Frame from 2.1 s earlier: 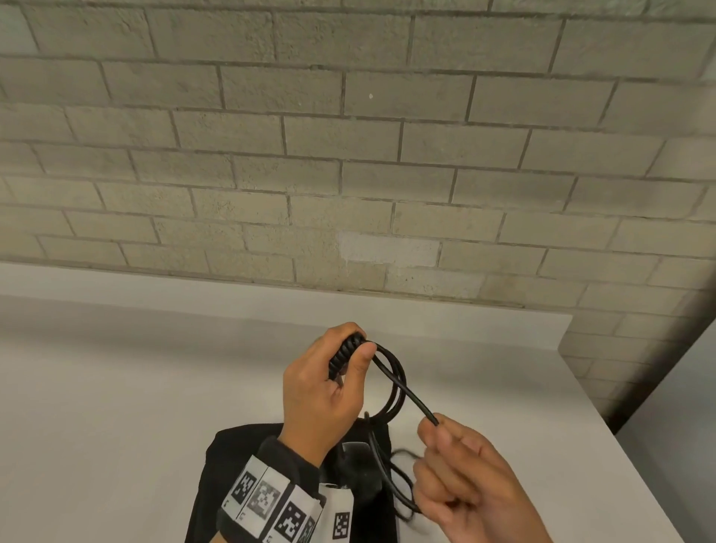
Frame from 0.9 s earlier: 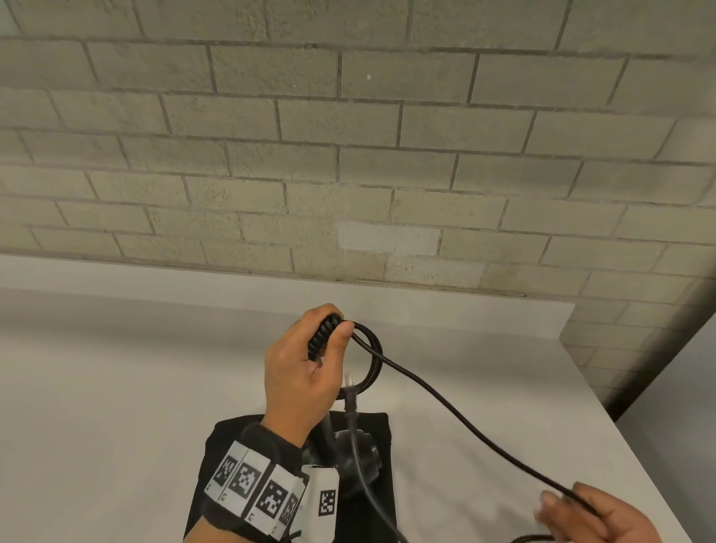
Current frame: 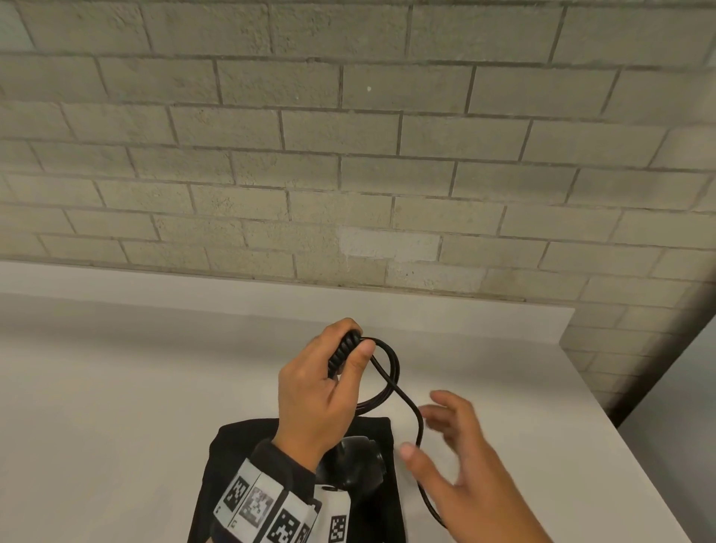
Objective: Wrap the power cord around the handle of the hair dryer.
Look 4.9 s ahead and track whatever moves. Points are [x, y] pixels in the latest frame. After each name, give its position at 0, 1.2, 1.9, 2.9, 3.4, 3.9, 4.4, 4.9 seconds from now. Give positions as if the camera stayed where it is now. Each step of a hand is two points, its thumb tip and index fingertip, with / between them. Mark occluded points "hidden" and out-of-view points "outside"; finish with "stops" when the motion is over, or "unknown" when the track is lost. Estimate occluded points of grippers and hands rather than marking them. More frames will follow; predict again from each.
black hair dryer with power cord: [358, 437] [364, 441] [377, 439] [373, 423] [374, 418] [372, 420] [370, 423] [376, 423]
left hand: [366, 344]/[364, 334] [374, 348]/[373, 340] [405, 376]/[394, 351] [395, 355]/[391, 321] [406, 359]/[399, 337] [389, 335]/[382, 323] [373, 332]/[369, 320] [386, 333]/[380, 324]
right hand: [396, 454]/[418, 401] [410, 380]/[404, 380] [395, 343]/[390, 334] [395, 371]/[385, 371] [398, 361]/[388, 361] [393, 354]/[403, 343] [390, 362]/[398, 392] [433, 385]/[440, 406]

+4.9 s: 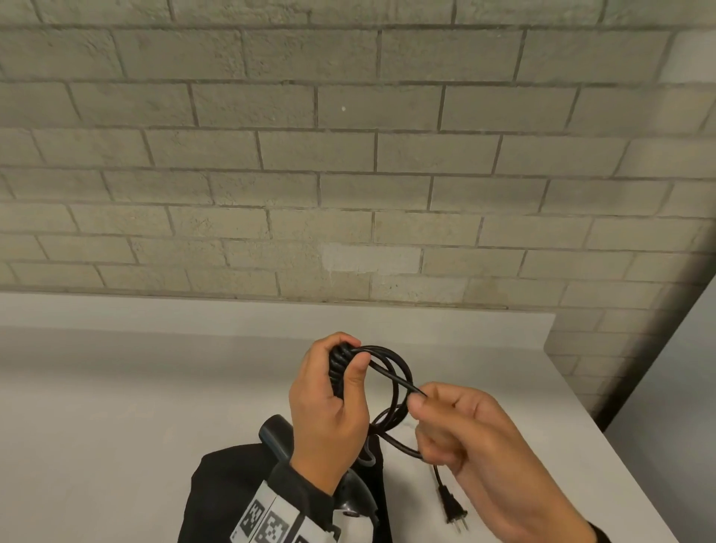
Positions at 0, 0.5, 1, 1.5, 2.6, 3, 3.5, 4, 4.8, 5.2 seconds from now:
black hair dryer with power cord: [356, 448] [347, 439] [339, 436] [335, 437] [331, 454] [337, 458] [334, 457] [342, 460] [343, 467] [343, 467]
left hand: [364, 353]/[359, 344] [345, 344]/[342, 336] [333, 334]/[333, 327] [326, 331]/[326, 325] [347, 342]/[344, 333] [355, 353]/[353, 344] [350, 350]/[351, 342] [356, 355]/[362, 348] [385, 385]/[375, 372] [378, 376]/[380, 375]
right hand: [412, 405]/[420, 426] [441, 431]/[411, 433] [538, 497]/[502, 475] [527, 442]/[538, 489] [415, 472]/[411, 437] [372, 465]/[354, 466] [445, 514]/[429, 485] [391, 410]/[381, 400] [371, 359]/[359, 359] [382, 358]/[379, 354]

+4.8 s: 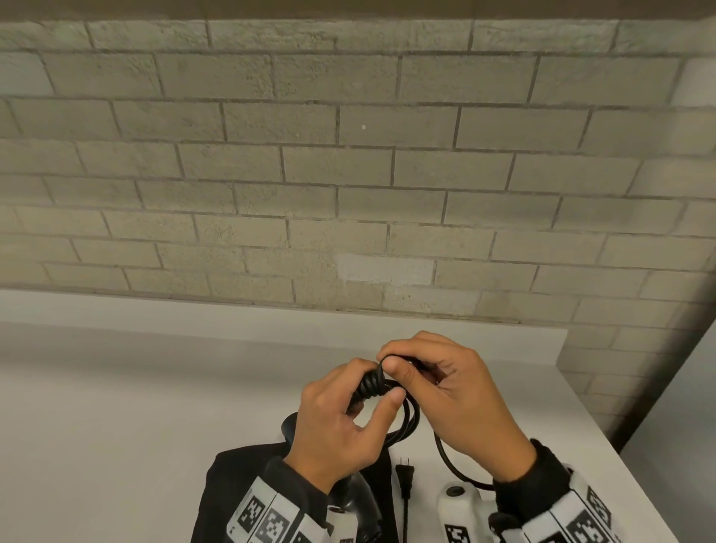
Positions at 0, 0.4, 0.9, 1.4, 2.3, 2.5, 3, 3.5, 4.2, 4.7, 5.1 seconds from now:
black hair dryer with power cord: [360, 465] [360, 465] [359, 455] [363, 457] [363, 449] [361, 457] [355, 452] [338, 444] [337, 449] [354, 448] [331, 454]
left hand: [401, 388]/[391, 376] [396, 379]/[396, 379] [374, 362]/[375, 350] [386, 352]/[386, 360] [364, 349]/[370, 344] [370, 351]/[379, 347] [360, 346]/[366, 343] [336, 338]/[343, 337] [349, 346]/[356, 343] [364, 344]/[368, 347] [340, 347]/[345, 345]
right hand: [389, 363]/[377, 362] [399, 363]/[395, 359] [388, 390]/[380, 369] [389, 385]/[391, 370] [374, 425]/[380, 426] [378, 435]/[377, 430] [393, 495]/[416, 493] [432, 491]/[432, 491] [518, 479]/[533, 489] [342, 462]/[355, 430] [409, 490]/[401, 505]

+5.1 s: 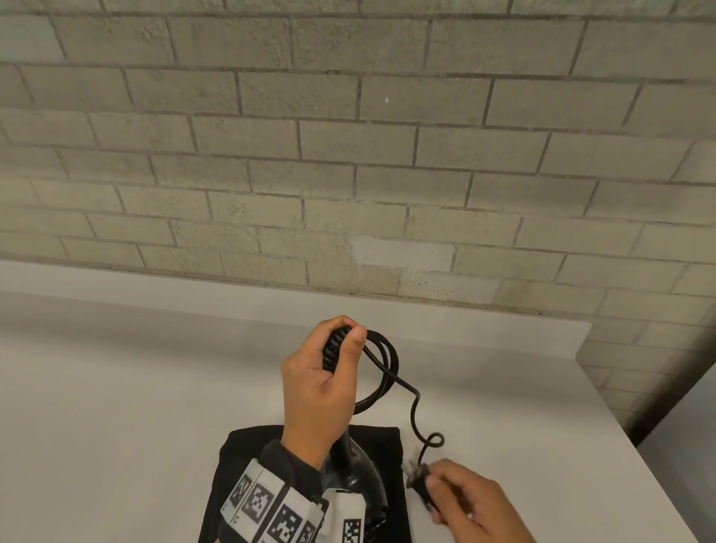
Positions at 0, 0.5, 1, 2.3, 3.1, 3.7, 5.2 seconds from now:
black hair dryer with power cord: [347, 442] [354, 446] [361, 451] [379, 453] [391, 448] [402, 446] [396, 442]
left hand: [360, 334]/[365, 331] [368, 339]/[375, 336] [374, 344]/[382, 336] [415, 362]/[417, 355] [428, 366]/[427, 367] [428, 361]/[421, 325] [410, 338]/[412, 340]
right hand: [425, 482]/[417, 497] [432, 437]/[443, 406] [426, 378]/[413, 366] [411, 390]/[406, 321] [434, 367]/[406, 338] [437, 375]/[423, 340] [510, 448]/[484, 454]

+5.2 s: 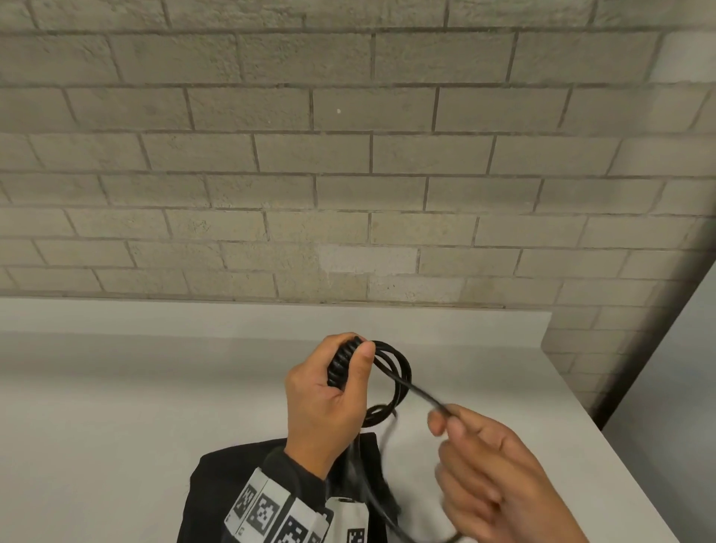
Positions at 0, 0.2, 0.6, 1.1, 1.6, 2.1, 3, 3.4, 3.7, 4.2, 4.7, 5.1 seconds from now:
black hair dryer with power cord: [352, 448] [340, 427] [332, 423] [333, 433] [341, 446] [350, 464] [369, 455] [373, 454] [371, 450] [372, 448] [372, 447] [379, 447]
left hand: [364, 343]/[368, 345] [332, 330]/[339, 336] [318, 332]/[326, 337] [333, 344]/[342, 342] [356, 353]/[365, 350] [392, 385]/[385, 361] [379, 372]/[379, 350] [391, 381]/[385, 353] [386, 369]/[380, 346] [379, 360]/[385, 347] [375, 364]/[373, 349] [379, 365]/[379, 349]
right hand: [454, 441]/[437, 450] [453, 511]/[483, 512] [510, 533]/[524, 515] [460, 510]/[458, 446] [400, 383]/[388, 379] [376, 345]/[364, 345] [387, 410]/[394, 415] [389, 404]/[389, 408] [383, 394]/[382, 393] [375, 393]/[380, 399] [402, 401]/[414, 406] [447, 398]/[426, 400]

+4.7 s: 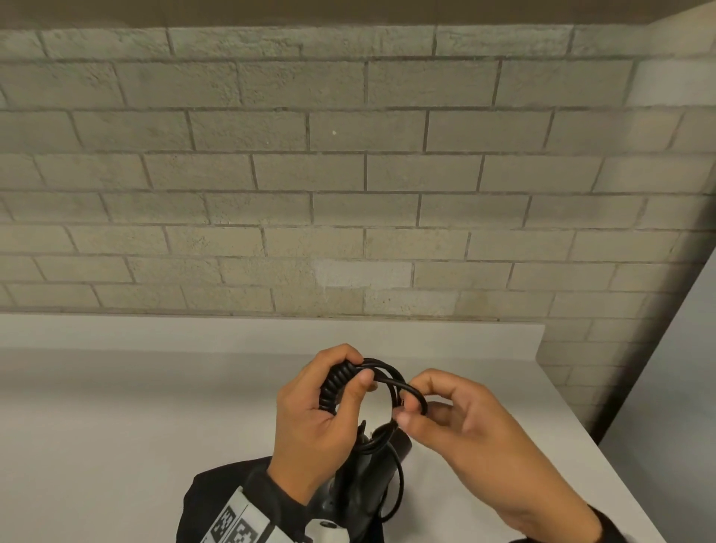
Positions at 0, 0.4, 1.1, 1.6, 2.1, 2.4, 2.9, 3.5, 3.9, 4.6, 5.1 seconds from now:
black hair dryer with power cord: [365, 459] [371, 459] [363, 450] [358, 444] [358, 448] [361, 455] [369, 464] [373, 474] [375, 478] [376, 474] [375, 469]
left hand: [368, 377]/[366, 363] [372, 378]/[372, 363] [358, 364]/[358, 352] [344, 358]/[344, 344] [355, 363]/[355, 344] [359, 370]/[359, 347] [377, 380]/[377, 357] [387, 399]/[380, 377] [396, 400]/[382, 383] [379, 387]/[379, 359] [386, 381]/[384, 365]
right hand: [394, 413]/[405, 418] [436, 410]/[417, 412] [423, 486]/[403, 436] [496, 498]/[460, 491] [564, 456]/[554, 485] [531, 439]/[539, 458] [419, 423]/[415, 407] [392, 357]/[384, 358] [392, 352]/[378, 359] [380, 435]/[380, 411] [386, 426]/[389, 408]

